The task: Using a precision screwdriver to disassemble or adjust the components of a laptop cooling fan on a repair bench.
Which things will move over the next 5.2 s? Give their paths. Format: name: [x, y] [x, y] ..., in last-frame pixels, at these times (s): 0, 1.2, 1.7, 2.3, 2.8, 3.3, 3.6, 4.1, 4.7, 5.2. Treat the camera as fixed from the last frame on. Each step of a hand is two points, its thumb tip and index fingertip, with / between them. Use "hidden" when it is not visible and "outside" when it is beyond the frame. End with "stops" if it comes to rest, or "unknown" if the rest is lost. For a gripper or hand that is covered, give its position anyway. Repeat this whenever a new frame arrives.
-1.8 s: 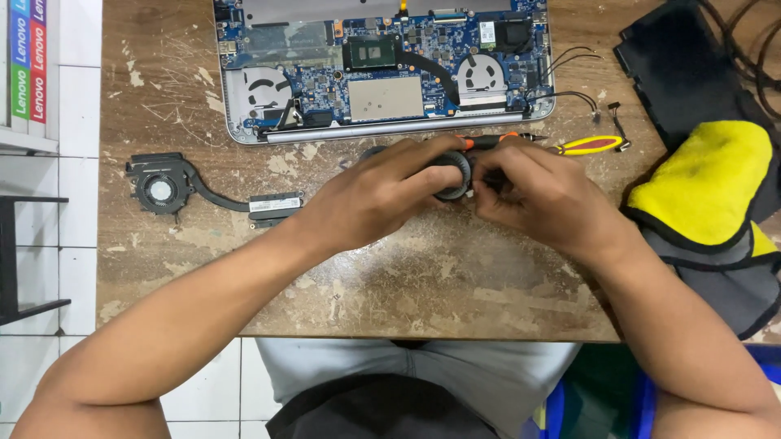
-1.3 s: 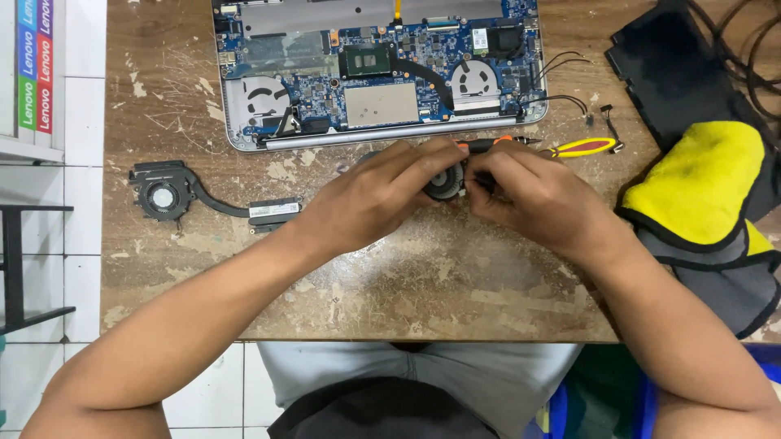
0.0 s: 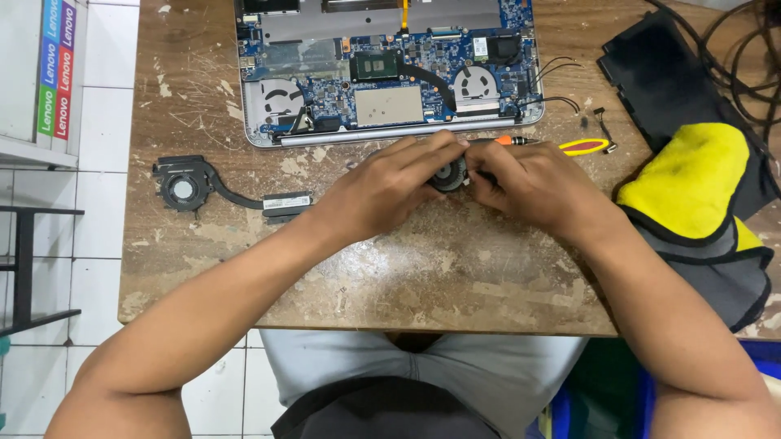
small black brush-like tool: [487, 176] [524, 182] [519, 193] [519, 191] [516, 187] [516, 185] [506, 186] [499, 186] stops
left hand: [437, 193]/[462, 150] [457, 205]/[470, 147] [460, 205]/[474, 151] [457, 205]/[473, 159] [451, 199]/[475, 175] [449, 197]/[476, 183] [439, 195]/[464, 184] [426, 188]/[464, 186] [426, 192]/[465, 188] [427, 186]/[460, 186]
right hand: [479, 180]/[475, 157] [490, 174]/[497, 159] [486, 185]/[482, 175] [486, 186]/[487, 176] [489, 182]/[488, 173] [494, 183]/[489, 172] [490, 185]/[489, 180] [482, 189]/[485, 179] stops

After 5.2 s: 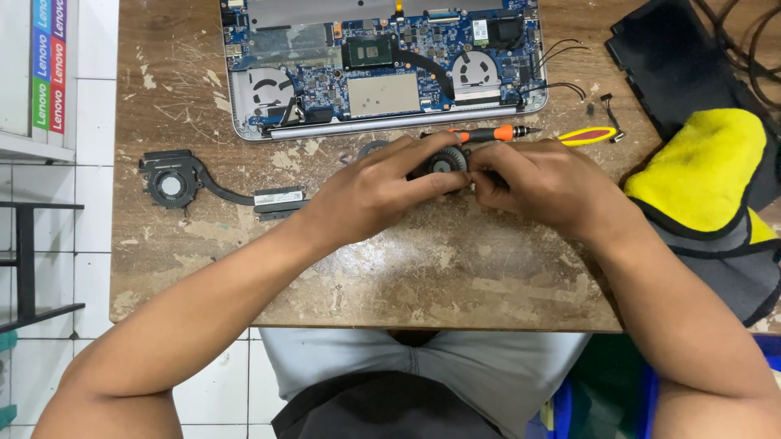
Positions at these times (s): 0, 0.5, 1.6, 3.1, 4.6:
small black brush-like tool: [497, 179] [498, 174] [514, 166] [546, 133] [510, 157]
left hand: [424, 179]/[459, 180] [420, 174]/[459, 173] [410, 172]/[467, 168] [446, 196]/[459, 137] [448, 202]/[466, 133]
right hand: [481, 183]/[483, 168] [485, 172]/[484, 163] [487, 167]/[490, 166] [497, 140]/[512, 143] [486, 156]/[477, 144]

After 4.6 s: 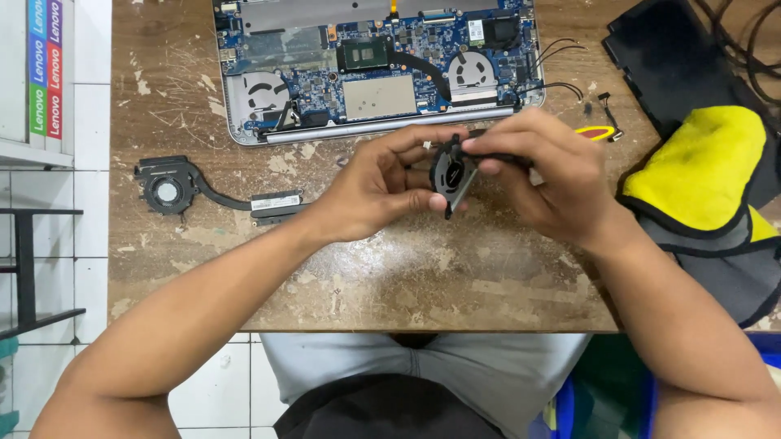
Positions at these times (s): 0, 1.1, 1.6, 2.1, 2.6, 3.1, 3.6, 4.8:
small black and silver laptop cooling fan: [453, 174] [448, 171] [447, 165] [447, 163] [447, 161] [442, 158] [440, 155] [444, 163]
small black brush-like tool: [506, 159] [493, 194] [513, 153] [506, 163] [511, 133] [509, 130] [502, 178] [528, 118]
left hand: [446, 205]/[463, 135] [449, 201]/[457, 129] [449, 196]/[457, 121] [448, 193]/[453, 116] [448, 195]/[450, 117] [442, 190]/[444, 113] stops
right hand: [483, 157]/[473, 145] [457, 197]/[450, 196] [474, 154]/[468, 151] [469, 158]/[465, 157] [486, 125]/[482, 125] [490, 126]/[480, 125] [463, 174]/[456, 173] [499, 113]/[490, 108]

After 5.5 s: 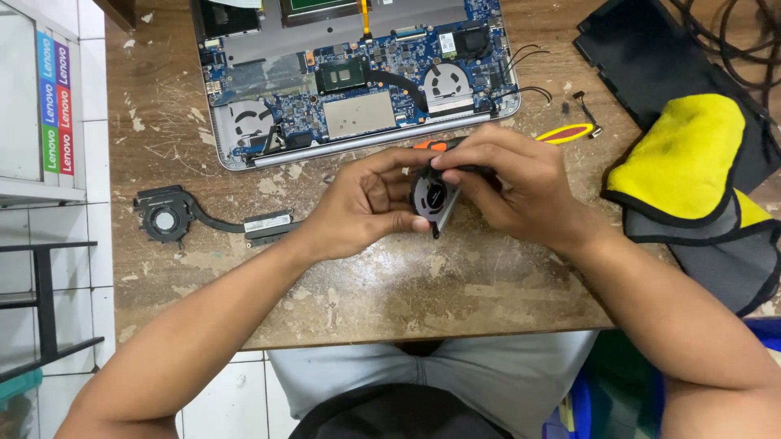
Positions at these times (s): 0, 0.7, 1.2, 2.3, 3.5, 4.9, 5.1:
small black and silver laptop cooling fan: [434, 196] [431, 184] [424, 173] [431, 183] [421, 167] stops
small black brush-like tool: [478, 172] [477, 197] [475, 187] [483, 164] [477, 163] [474, 179] [478, 174]
left hand: [429, 224]/[437, 154] [431, 212]/[436, 141] [427, 200]/[428, 128] [431, 211]/[437, 142] [426, 196]/[420, 125] stops
right hand: [442, 167]/[432, 162] [436, 200]/[429, 197] [436, 195]/[431, 193] [448, 168]/[438, 158] [440, 162]/[435, 161] [433, 181]/[429, 180] [436, 178]/[432, 176]

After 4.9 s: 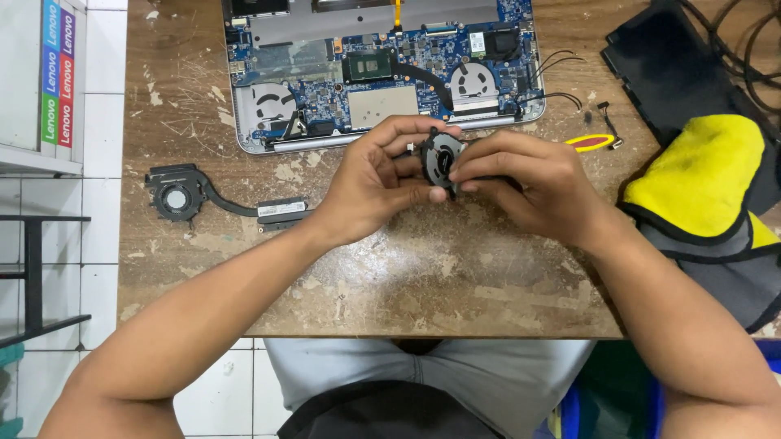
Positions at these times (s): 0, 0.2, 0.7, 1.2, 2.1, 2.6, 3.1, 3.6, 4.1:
small black and silver laptop cooling fan: [443, 161] [445, 163] [447, 166] [449, 172] stops
small black brush-like tool: [499, 180] [502, 176] [498, 194] [507, 166] [505, 174] [499, 174] [499, 170] [507, 182] [506, 186]
left hand: [446, 193]/[445, 123] [448, 195]/[447, 125] [450, 200]/[449, 130] [452, 204]/[455, 133] [448, 202]/[455, 130] [449, 198]/[452, 127] [454, 210]/[456, 139] stops
right hand: [457, 179]/[453, 178] [459, 176]/[456, 174] [454, 190]/[449, 190] [465, 171]/[466, 167] [459, 162]/[457, 162] [459, 167]/[459, 167] [460, 157]/[459, 157] [461, 174]/[458, 173] [463, 180]/[459, 178]

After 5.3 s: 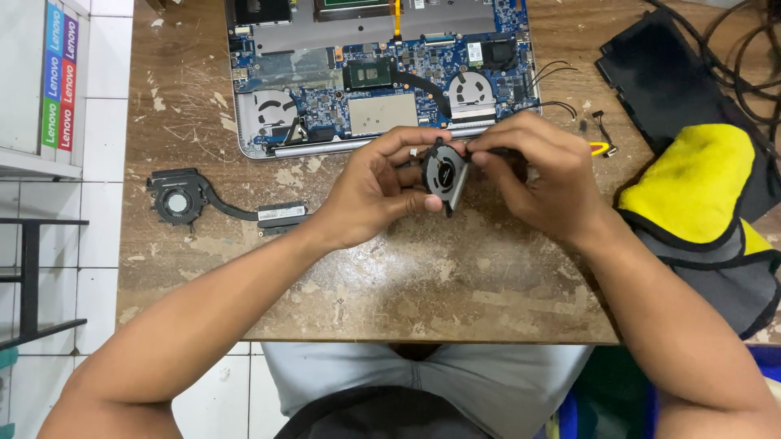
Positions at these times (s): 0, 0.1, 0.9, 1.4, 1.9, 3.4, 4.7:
small black brush-like tool: [508, 156] [510, 149] [496, 197] [497, 203] [512, 161] [496, 190] [502, 168]
right hand: [473, 149]/[470, 151] [482, 139]/[477, 141] [450, 190]/[450, 192] [451, 197]/[451, 199] [471, 158]/[472, 154] [459, 187]/[457, 186] [467, 167]/[465, 165]

